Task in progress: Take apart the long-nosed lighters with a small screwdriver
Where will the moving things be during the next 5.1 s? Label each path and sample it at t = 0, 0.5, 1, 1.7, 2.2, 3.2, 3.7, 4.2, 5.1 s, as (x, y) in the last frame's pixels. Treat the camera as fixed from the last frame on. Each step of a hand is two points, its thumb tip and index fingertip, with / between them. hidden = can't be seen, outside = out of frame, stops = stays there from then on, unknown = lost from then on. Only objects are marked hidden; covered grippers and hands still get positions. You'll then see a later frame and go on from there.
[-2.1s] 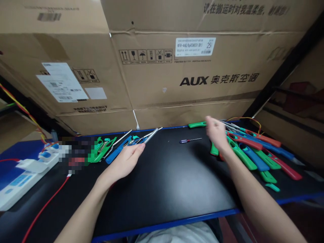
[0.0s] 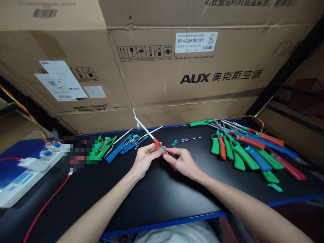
red long-nosed lighter: (162, 150) (158, 152) (168, 149) (169, 148) (169, 150) (170, 148) (171, 147) (172, 145) (166, 154)
left hand: (165, 150)/(163, 144) (160, 144)/(161, 139) (165, 155)/(171, 147) (165, 152)/(172, 149) (169, 155)/(170, 152) (166, 155)/(168, 154) (165, 156)/(170, 155) (164, 155)/(170, 155) (167, 158)/(169, 150)
right hand: (164, 156)/(161, 150) (163, 155)/(163, 151) (165, 151)/(167, 160) (165, 152)/(169, 160) (173, 143)/(173, 148) (180, 138)/(173, 136) (166, 154)/(162, 152) (164, 155)/(164, 150) (164, 159)/(167, 163)

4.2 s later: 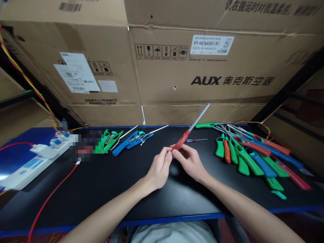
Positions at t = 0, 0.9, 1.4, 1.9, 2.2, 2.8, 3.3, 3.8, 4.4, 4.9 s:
red long-nosed lighter: (180, 143) (173, 151) (177, 147) (173, 150) (167, 155) (163, 159) (171, 156) (170, 157) stops
left hand: (171, 152)/(176, 154) (174, 156)/(175, 148) (172, 150)/(176, 147) (170, 146)/(172, 148) (170, 144)/(171, 155) (171, 148)/(170, 158) (172, 154)/(174, 155) (173, 152)/(175, 157) (174, 161)/(176, 153) (176, 168)/(172, 157)
right hand: (172, 152)/(171, 148) (173, 155)/(174, 160) (176, 154)/(175, 157) (174, 149)/(171, 156) (178, 146)/(180, 150) (180, 158)/(178, 153) (178, 158)/(174, 156) (177, 157)/(177, 158) (179, 159)/(175, 159) (177, 161)/(177, 161)

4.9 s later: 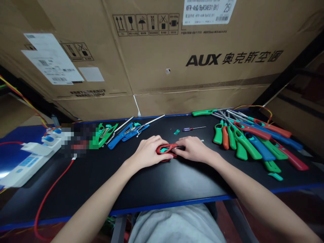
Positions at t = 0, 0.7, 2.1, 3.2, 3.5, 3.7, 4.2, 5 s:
red long-nosed lighter: (167, 150) (161, 157) (160, 157) (164, 150) (166, 150) (164, 151) (165, 153) (162, 156)
red lighter casing half: hidden (154, 131) (151, 139) (159, 141) (144, 141) (144, 140) (161, 140) (159, 140)
left hand: (173, 157)/(168, 147) (160, 132)/(158, 130) (156, 141)/(156, 142) (162, 152)/(165, 138) (163, 152)/(168, 139) (164, 153)/(168, 138) (168, 149)/(168, 140) (159, 148)/(157, 150)
right hand: (174, 150)/(173, 150) (174, 150)/(173, 151) (182, 134)/(181, 137) (175, 142)/(172, 141) (174, 142)/(170, 140) (169, 146)/(169, 143) (172, 140)/(171, 141) (170, 143)/(169, 143)

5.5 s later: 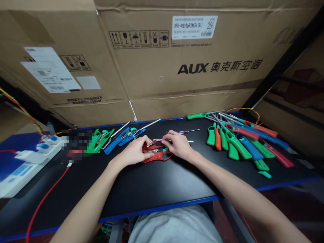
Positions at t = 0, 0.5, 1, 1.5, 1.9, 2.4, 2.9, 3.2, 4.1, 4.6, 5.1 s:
red long-nosed lighter: (158, 155) (159, 154) (160, 151) (166, 144) (169, 137) (172, 133) stops
red lighter casing half: (152, 144) (152, 145) (156, 145) (158, 138) (160, 133) (163, 129) (163, 128) (158, 130) stops
small purple-handled screwdriver: (186, 132) (186, 132) (186, 132) (184, 132) (186, 124) (202, 115) (201, 129) (194, 135) (197, 119) (189, 134) (188, 133)
green and red long-nosed lighter: (211, 136) (211, 136) (211, 136) (211, 136) (211, 136) (211, 136) (211, 142) (203, 155) (180, 147) (173, 141) (174, 137)
left hand: (155, 154)/(149, 148) (154, 153)/(156, 144) (160, 149)/(162, 142) (161, 143)/(164, 138) (163, 136)/(165, 132) (166, 133)/(167, 129) (165, 134)/(165, 127) (176, 154)/(177, 149) (174, 152)/(174, 149) (166, 135)/(164, 141) (168, 140)/(165, 136)
right hand: (163, 141)/(162, 142) (162, 144)/(161, 144) (164, 145)/(162, 143) (187, 130)/(183, 128) (190, 126)/(187, 125) (201, 118)/(204, 118) (201, 132)/(205, 131) (191, 140)/(198, 145) (191, 120)/(188, 121) (185, 138)/(183, 136) (186, 136)/(183, 134)

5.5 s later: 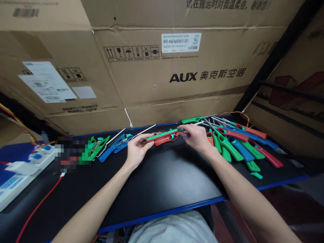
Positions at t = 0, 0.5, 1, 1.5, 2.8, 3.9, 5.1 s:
small purple-handled screwdriver: (185, 136) (183, 139) (169, 165) (167, 145) (166, 150) (167, 147) (167, 144)
green and red long-nosed lighter: (163, 135) (161, 135) (145, 142) (127, 145) (145, 161) (144, 163) (140, 163)
left hand: (156, 143)/(152, 136) (154, 142)/(149, 132) (128, 124)/(139, 125) (129, 130)/(141, 134) (166, 159)/(164, 154) (168, 160)/(166, 154) (167, 159)/(165, 152)
right hand: (180, 131)/(178, 129) (177, 133)/(177, 131) (155, 166)/(158, 157) (166, 149)/(162, 148) (165, 147)/(164, 140) (168, 143)/(165, 140) (169, 141)/(162, 138)

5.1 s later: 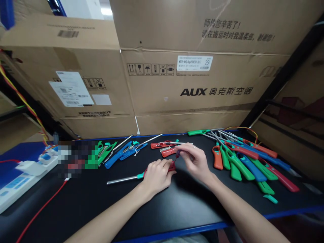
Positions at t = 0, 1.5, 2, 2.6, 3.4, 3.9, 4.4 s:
small purple-handled screwdriver: (178, 155) (186, 147) (185, 150) (183, 154) (175, 164) (177, 163) (180, 156)
right hand: (180, 152)/(174, 149) (186, 142)/(182, 143) (171, 163)/(171, 169) (178, 150)/(172, 145) (176, 160)/(175, 156) (179, 161)/(173, 154) (183, 152)/(178, 149)

